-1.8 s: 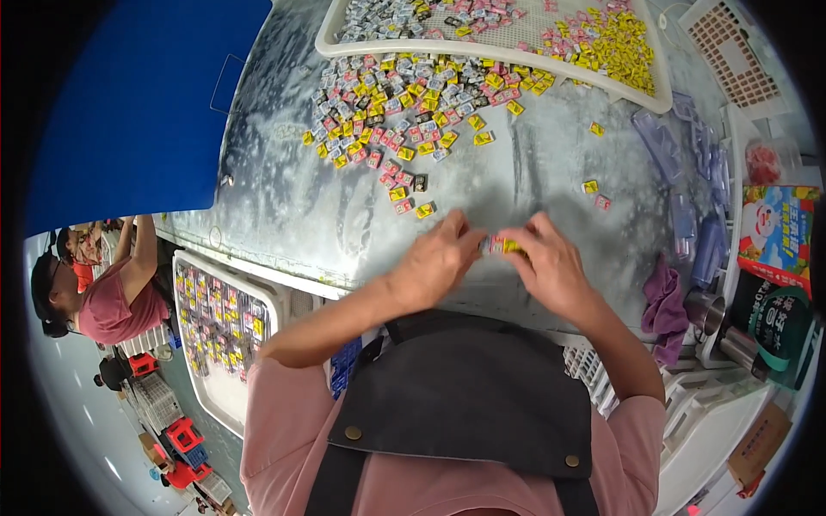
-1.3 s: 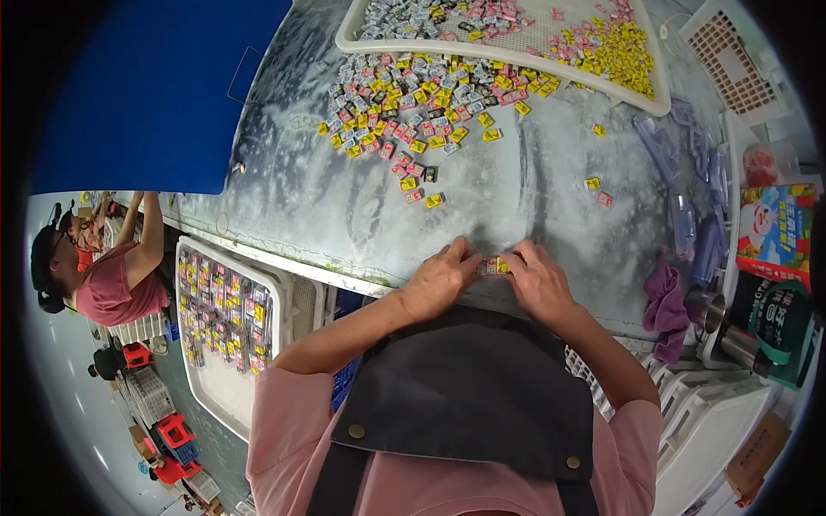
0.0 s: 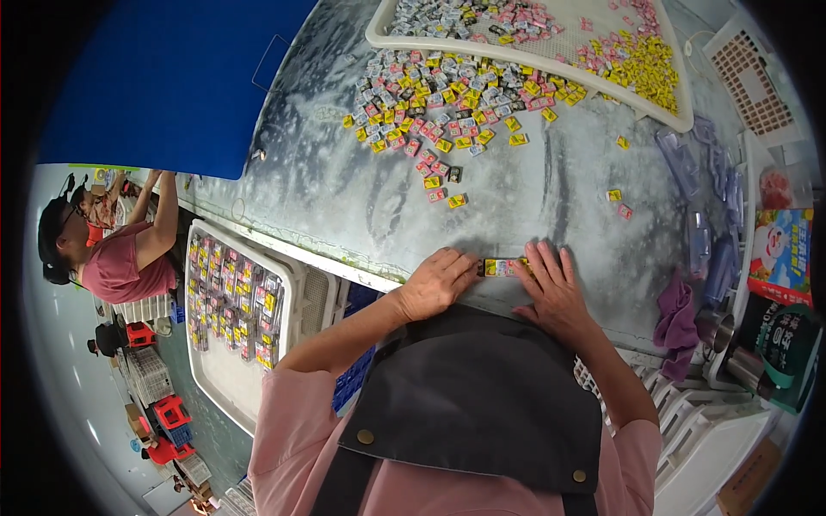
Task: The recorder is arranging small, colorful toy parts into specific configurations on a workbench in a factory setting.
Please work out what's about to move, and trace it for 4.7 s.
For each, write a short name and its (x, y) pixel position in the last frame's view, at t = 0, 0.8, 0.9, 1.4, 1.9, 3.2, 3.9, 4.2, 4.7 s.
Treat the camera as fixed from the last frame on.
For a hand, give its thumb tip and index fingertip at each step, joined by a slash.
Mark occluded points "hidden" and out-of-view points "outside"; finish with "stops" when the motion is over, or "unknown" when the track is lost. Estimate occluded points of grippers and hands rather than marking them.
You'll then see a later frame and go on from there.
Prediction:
short row of colorful tiles: hidden hidden hidden hidden hidden (560, 152) (525, 166) (524, 169) (523, 224)
left hand: (466, 285)/(477, 270) (427, 196)/(419, 168) (439, 183)/(434, 155) (468, 135)/(454, 102) (507, 172)/(505, 137) (515, 168)/(519, 137) (510, 170)/(514, 148) (510, 174)/(515, 162) (509, 235)/(513, 221)
right hand: (517, 313)/(518, 263) (448, 204)/(443, 170) (456, 189)/(452, 157) (501, 145)/(502, 116) (523, 159)/(525, 129) (557, 163)/(571, 149) (530, 179)/(533, 159) (528, 180)/(529, 162) (531, 233)/(527, 216)

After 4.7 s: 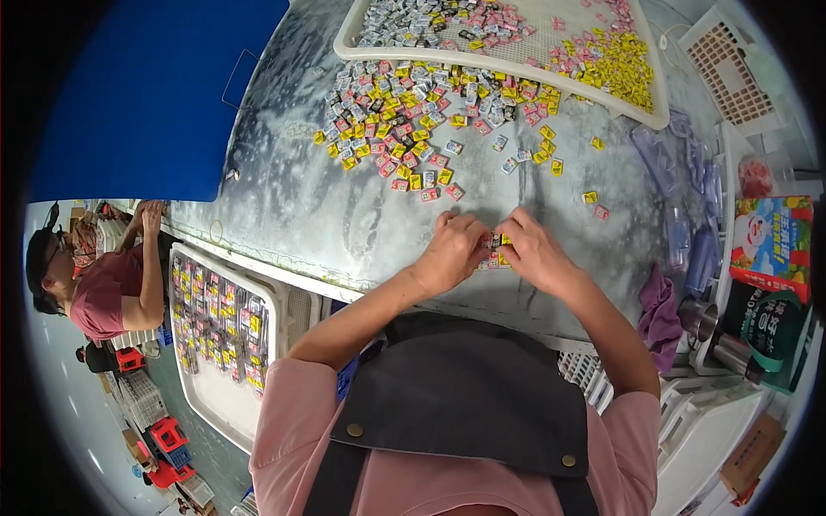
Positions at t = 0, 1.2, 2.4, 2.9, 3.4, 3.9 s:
left hand: (484, 252)/(486, 238) (476, 257)/(479, 248) (470, 261)/(478, 246) stops
right hand: (505, 248)/(501, 231) (497, 279)/(493, 242) (497, 251)/(492, 236) (497, 250)/(493, 236) (501, 244)/(497, 236) (504, 236)/(505, 231)

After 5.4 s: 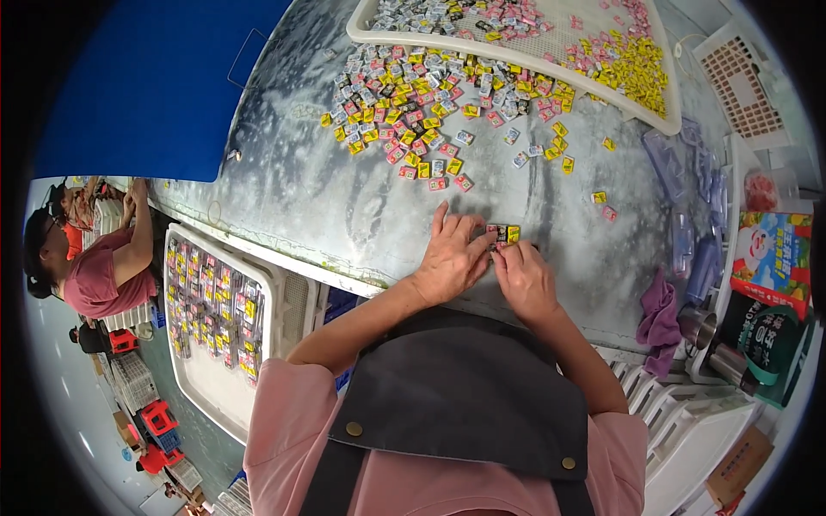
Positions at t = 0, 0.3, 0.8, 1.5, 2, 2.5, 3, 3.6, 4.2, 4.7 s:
clear blister pack with colorful tiles: (503, 244) (501, 243) (501, 244) (496, 244) (505, 246) (510, 243) (508, 241) (510, 255) (428, 268) (289, 195)
short row of colorful tiles: (503, 233) (501, 234) (499, 234) (496, 234) (505, 233) (511, 231) (509, 228) (506, 242) (426, 257) (284, 187)
left hand: (484, 257)/(495, 234) (482, 258)/(492, 235) (485, 260)/(493, 246) (481, 259)/(488, 246) (492, 244)/(501, 225) (495, 241)/(504, 225) (488, 279)/(500, 232) (479, 284)/(481, 238) (375, 269)/(375, 266) (268, 216)/(274, 227)
right hand: (497, 259)/(505, 254) (495, 261)/(501, 259) (497, 267)/(501, 251) (498, 261)/(499, 257) (506, 262)/(509, 243) (511, 260)/(517, 240) (500, 284)/(515, 238) (528, 280)/(539, 245) (482, 281)/(481, 276) (552, 235)/(554, 229)

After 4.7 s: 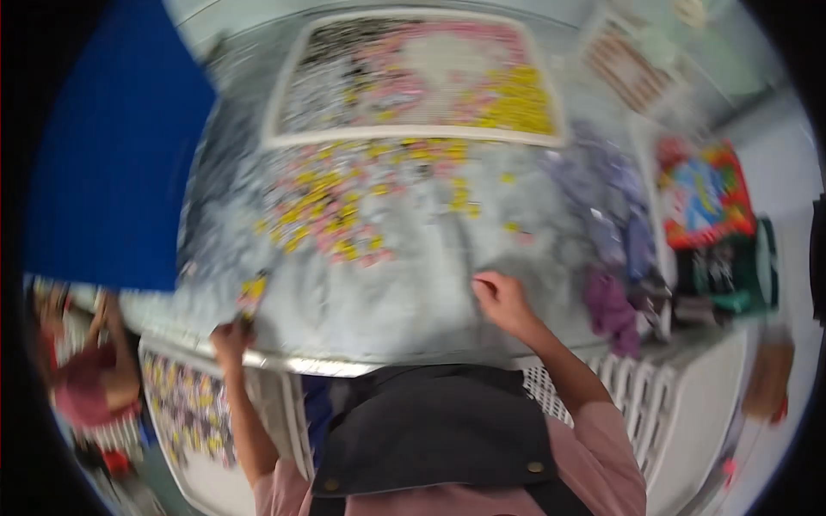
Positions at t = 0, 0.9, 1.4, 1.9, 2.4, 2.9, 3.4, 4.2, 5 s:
clear blister pack with colorful tiles: (252, 297) (265, 269) (242, 297) (259, 290) stops
clear plastic blister tray: hidden (615, 218) (599, 222) (528, 257) (426, 302) stops
left hand: (238, 318)/(245, 327) (282, 275)/(274, 274) (275, 315)/(269, 307) (336, 311)/(316, 290) (410, 245)/(392, 211) (419, 246)/(410, 219) (418, 252)/(419, 240) (410, 245)/(409, 227) (411, 242)/(409, 230)
right hand: (477, 284)/(477, 278) (624, 237)/(628, 234) (608, 236)/(610, 234) (489, 336)/(485, 332) (458, 229)/(459, 201) (452, 240)/(453, 217) (444, 248)/(445, 229) (447, 227)/(446, 212) (454, 235)/(456, 228)

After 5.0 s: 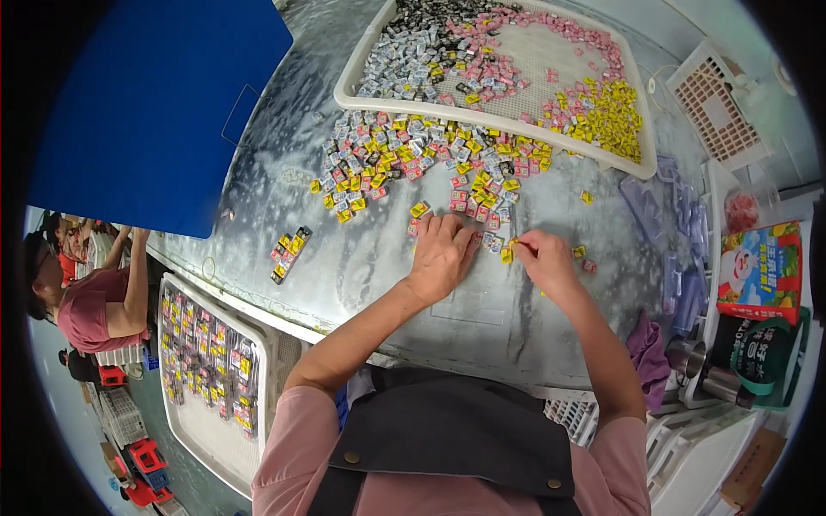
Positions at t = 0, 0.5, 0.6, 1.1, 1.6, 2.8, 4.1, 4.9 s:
row of pink, white and yellow tiles: (494, 243) (494, 243) (494, 243) (514, 253) (509, 245) (506, 237) (497, 239) (486, 255)
left hand: (472, 243)/(473, 229) (459, 243)/(464, 230) (457, 238)/(462, 226) (507, 272)/(516, 246) (484, 253)/(488, 225) (506, 178)/(506, 163) (478, 245)/(487, 223) (471, 262)/(476, 244)
right hand: (518, 245)/(522, 237) (523, 234)/(524, 227) (532, 240)/(533, 233) (528, 263)/(522, 242) (526, 261)/(526, 237) (546, 242)/(547, 226) (510, 250)/(508, 232) (496, 268)/(493, 250)

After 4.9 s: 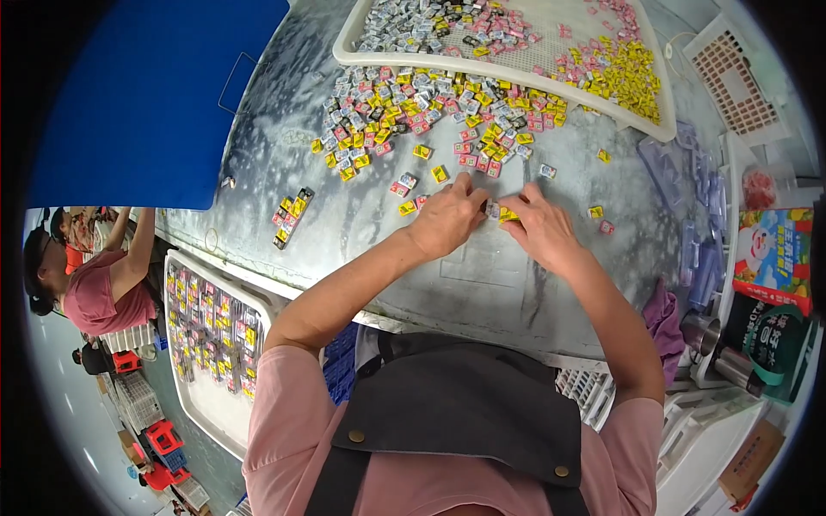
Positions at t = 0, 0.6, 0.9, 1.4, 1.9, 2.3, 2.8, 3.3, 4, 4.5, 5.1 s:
clear plastic blister tray: (479, 266) (479, 266) (479, 266) (479, 266) (479, 266) (479, 266) (479, 266) (479, 266) (479, 266) (482, 284) (482, 273)
row of pink, white and yellow tiles: (497, 210) (495, 204) (474, 205) (463, 210) (492, 213) (496, 214) (492, 214) (492, 223) (494, 222) (480, 290) (480, 287)
left hand: (481, 217)/(487, 198) (483, 213)/(489, 193) (460, 215)/(460, 200) (441, 218)/(442, 203) (467, 225)/(473, 197) (480, 223)/(484, 202) (475, 220)/(481, 201) (476, 229)/(481, 210) (480, 232)/(484, 213) (466, 300)/(473, 280) (442, 295)/(451, 280)
right hand: (509, 224)/(505, 204) (500, 217)/(499, 190) (480, 213)/(482, 197) (476, 221)/(475, 203) (515, 231)/(518, 197) (512, 223)/(505, 201) (503, 225)/(498, 205) (499, 234)/(499, 215) (504, 233)/(500, 215) (488, 303)/(487, 284) (509, 304)/(511, 297)

